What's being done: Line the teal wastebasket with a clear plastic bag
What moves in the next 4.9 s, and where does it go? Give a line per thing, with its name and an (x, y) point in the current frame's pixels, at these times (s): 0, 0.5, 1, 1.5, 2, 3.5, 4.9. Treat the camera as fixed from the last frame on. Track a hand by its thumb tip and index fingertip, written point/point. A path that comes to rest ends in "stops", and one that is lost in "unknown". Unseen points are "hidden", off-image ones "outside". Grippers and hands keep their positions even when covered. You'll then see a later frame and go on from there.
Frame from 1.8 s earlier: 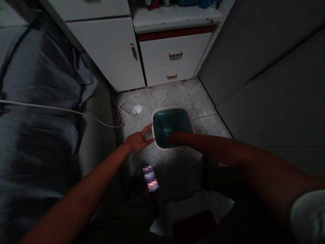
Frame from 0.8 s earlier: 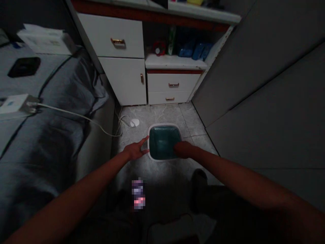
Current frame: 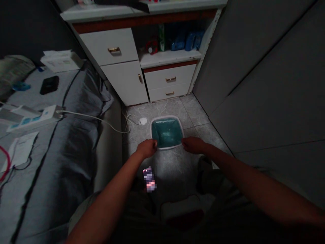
white wastebasket rim ring: (167, 132) (167, 132) (167, 132) (167, 132) (167, 132) (165, 107) (166, 132)
left hand: (153, 148)/(154, 150) (156, 136)/(152, 137) (152, 112)/(127, 59) (149, 124)/(134, 107) (151, 126)/(149, 121) (152, 150)/(153, 147) (139, 136)/(142, 133)
right hand: (185, 147)/(185, 147) (181, 134)/(186, 132) (187, 114)/(194, 86) (187, 120)/(190, 100) (184, 122)/(182, 111) (181, 105)/(174, 98) (194, 134)/(186, 134)

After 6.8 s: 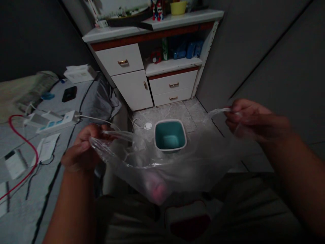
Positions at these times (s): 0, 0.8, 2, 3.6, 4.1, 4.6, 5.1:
clear plastic bag: (168, 166) (177, 169) (175, 158) (175, 160) (173, 161) stops
left hand: (95, 138)/(99, 141) (140, 148)/(139, 148) (151, 138)/(150, 137) (151, 120)/(149, 127) (134, 88)/(148, 111) (148, 103)/(145, 114) (150, 143)/(151, 144)
right hand: (234, 118)/(233, 114) (213, 140)/(209, 146) (201, 145)/(200, 144) (188, 134)/(192, 138) (196, 87)/(192, 108) (178, 108)/(184, 115) (177, 152)/(179, 154)

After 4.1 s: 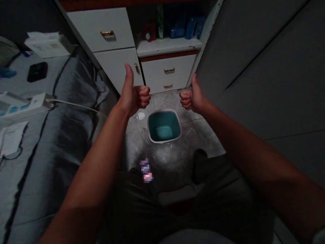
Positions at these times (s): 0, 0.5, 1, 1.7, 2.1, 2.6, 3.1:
white wastebasket rim ring: (164, 126) (164, 126) (165, 127) (160, 109) (160, 101) (159, 95) (160, 95)
left hand: (119, 66)/(139, 98) (139, 89)/(135, 102) (143, 134)/(143, 135) (149, 132)/(142, 132) (148, 132)/(142, 130) (145, 132)/(142, 129) (148, 132)/(142, 129)
right hand: (196, 71)/(189, 97) (174, 96)/(180, 105) (170, 143)/(172, 145) (168, 106)/(168, 104) (169, 92)/(168, 90) (174, 94)/(171, 88) (184, 131)/(191, 131)

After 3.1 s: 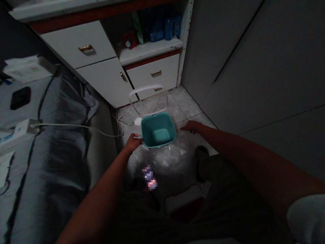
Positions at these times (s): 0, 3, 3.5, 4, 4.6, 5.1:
clear plastic bag: (167, 155) (146, 136) (153, 126) (154, 129) (157, 132) (159, 131)
left hand: (144, 138)/(137, 136) (139, 143)/(127, 117) (140, 133)/(135, 121) (128, 128)/(129, 123) (142, 139)/(146, 134) (142, 147)/(142, 147)

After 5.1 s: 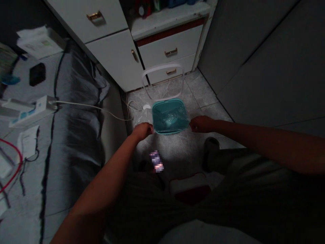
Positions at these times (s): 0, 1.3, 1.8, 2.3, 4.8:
white wastebasket rim ring: (164, 82) (164, 82) (164, 82) (163, 84) (168, 116)
left hand: (152, 133)/(152, 134) (150, 108)/(151, 110) (151, 107)/(152, 109) (143, 91)/(146, 95) (155, 123)/(152, 113)
right hand: (194, 130)/(194, 130) (184, 104)/(185, 106) (183, 103)/(183, 106) (184, 83)/(181, 88) unknown

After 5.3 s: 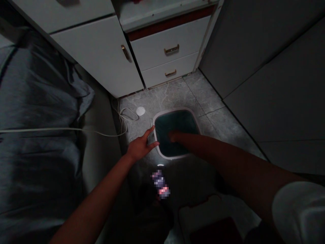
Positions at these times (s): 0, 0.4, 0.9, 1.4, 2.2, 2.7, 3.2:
left hand: (158, 142)/(152, 127) (159, 143)/(153, 128) (165, 146)/(161, 144) unknown

